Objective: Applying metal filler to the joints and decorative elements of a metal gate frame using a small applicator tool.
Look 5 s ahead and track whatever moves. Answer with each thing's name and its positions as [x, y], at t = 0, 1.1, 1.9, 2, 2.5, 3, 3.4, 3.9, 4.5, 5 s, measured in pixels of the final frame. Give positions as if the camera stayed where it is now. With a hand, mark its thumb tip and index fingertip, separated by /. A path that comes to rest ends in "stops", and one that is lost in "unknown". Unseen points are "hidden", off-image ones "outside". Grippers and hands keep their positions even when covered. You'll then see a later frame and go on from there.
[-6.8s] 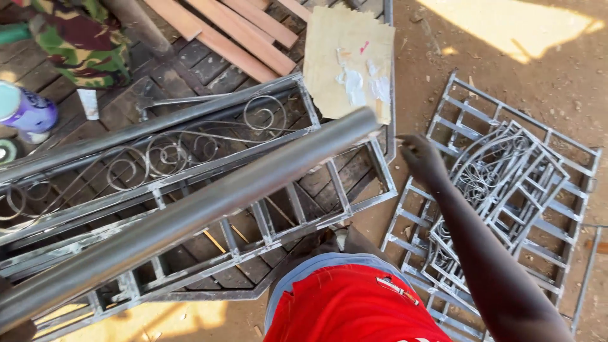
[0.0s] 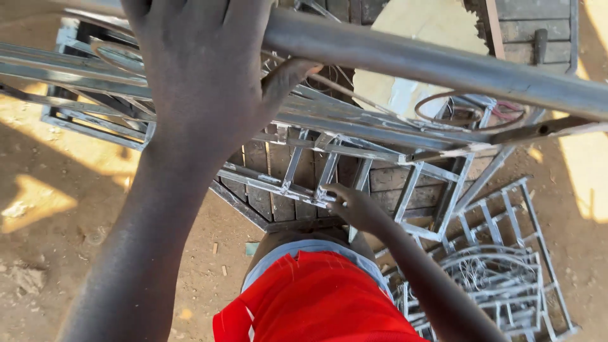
metal gate frame with round top rail and scrollwork: [299, 109] [314, 107] [286, 107] [287, 106] [286, 103] [211, 107] [305, 137] [276, 148] [143, 170] [149, 164]
left hand: [328, 55]/outside [328, 67]/[256, 18] [309, 69]/[252, 19] [312, 65]/[252, 15] [312, 60]/[252, 9] [359, 74]/[335, 56] [366, 119]/[363, 60] [128, 75]/[31, 64] [68, 134]/[2, 95] [76, 114]/outside
right hand: [332, 203]/[323, 187] [292, 165]/[291, 142] [286, 159]/[290, 136] [285, 161]/[288, 139] [290, 157]/[290, 139] [284, 181]/[283, 176] [287, 190]/[287, 188] [251, 175]/[248, 157] [236, 164]/[239, 146] [233, 173]/[236, 151]

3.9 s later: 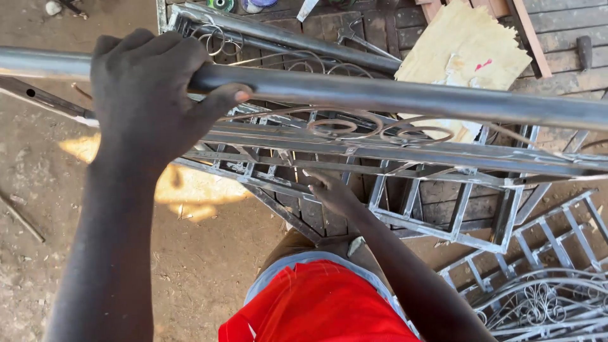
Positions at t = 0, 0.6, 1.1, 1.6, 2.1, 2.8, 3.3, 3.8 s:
metal gate frame with round top rail and scrollwork: [366, 143] [290, 150] [294, 146] [313, 143] [324, 137] [334, 133] [337, 127] [326, 125]
left hand: [255, 91]/[195, 87] [239, 126]/[186, 106] [242, 113]/[184, 93] [244, 95]/[191, 76] [173, 40]/[125, 72] [172, 30]/[140, 63] [170, 25]/[152, 60] [165, 32]/[149, 63]
right hand: [313, 187]/[307, 172] [297, 179]/[297, 163] [294, 187]/[295, 167] [294, 182]/[296, 165] [270, 200]/[272, 188] [249, 187]/[259, 160] [260, 183]/[260, 165] [251, 171]/[260, 154]

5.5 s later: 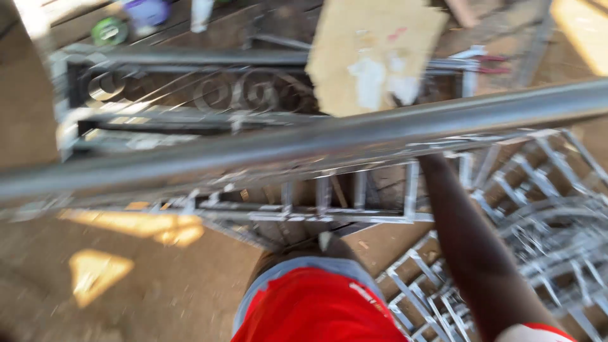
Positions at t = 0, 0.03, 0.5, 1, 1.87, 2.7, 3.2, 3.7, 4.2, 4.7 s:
metal gate frame with round top rail and scrollwork: [342, 152] [341, 150] [264, 163] [180, 202] outside outside outside outside [124, 247] [202, 282]
right hand: [402, 150]/[410, 153] [394, 148]/[402, 152] [393, 149]/[405, 156] [206, 261]/[212, 232] [141, 237]/[140, 242] [112, 236]/[127, 232] [115, 239]/[129, 237] [103, 238]/[117, 236] [202, 262]/[207, 250] [235, 308]/[239, 284]

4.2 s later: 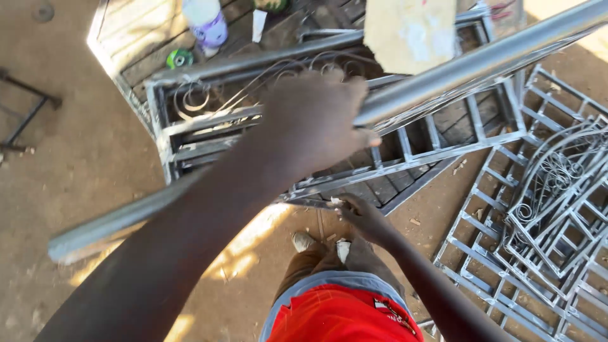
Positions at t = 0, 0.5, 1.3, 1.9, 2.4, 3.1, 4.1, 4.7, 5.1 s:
metal gate frame with round top rail and scrollwork: [356, 128] [436, 131] [342, 170] [329, 147] [317, 153] [297, 154] [294, 149] [292, 144] [293, 150]
left hand: [378, 144]/[350, 112] [468, 107]/[446, 85] [298, 146]/[274, 136] [298, 129]/[291, 109] [311, 117]/[302, 101] [312, 114]/[315, 93] [316, 116]/[308, 93] [310, 99]/[307, 87] [303, 95]/[310, 81]
right hand: [339, 211]/[334, 204] [392, 232]/[383, 216] [413, 194]/[401, 169] [393, 198]/[395, 169] [372, 200]/[385, 165] [327, 186]/[342, 145] [324, 180]/[335, 147] [321, 179]/[328, 142] [321, 186]/[324, 152]

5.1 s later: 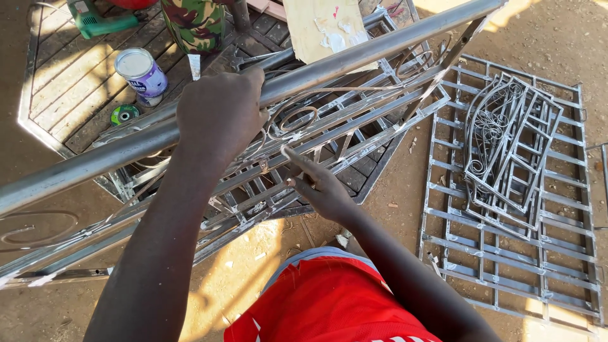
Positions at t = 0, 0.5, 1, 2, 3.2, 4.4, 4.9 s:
metal gate frame with round top rail and scrollwork: [257, 150] [260, 150] [265, 151] [269, 159] [269, 161] [210, 178] [60, 164]
left hand: [251, 99]/[254, 87] [254, 103]/[257, 78] [256, 109]/[260, 78] [271, 120]/[260, 111] [265, 114]/[264, 112] [132, 183]/[101, 185] outside
right hand: [292, 180]/[286, 149] [298, 177]/[296, 141] [305, 171]/[300, 137] [310, 181]/[318, 143] [302, 179]/[306, 143] [358, 178]/[352, 169] [417, 169]/[408, 158]

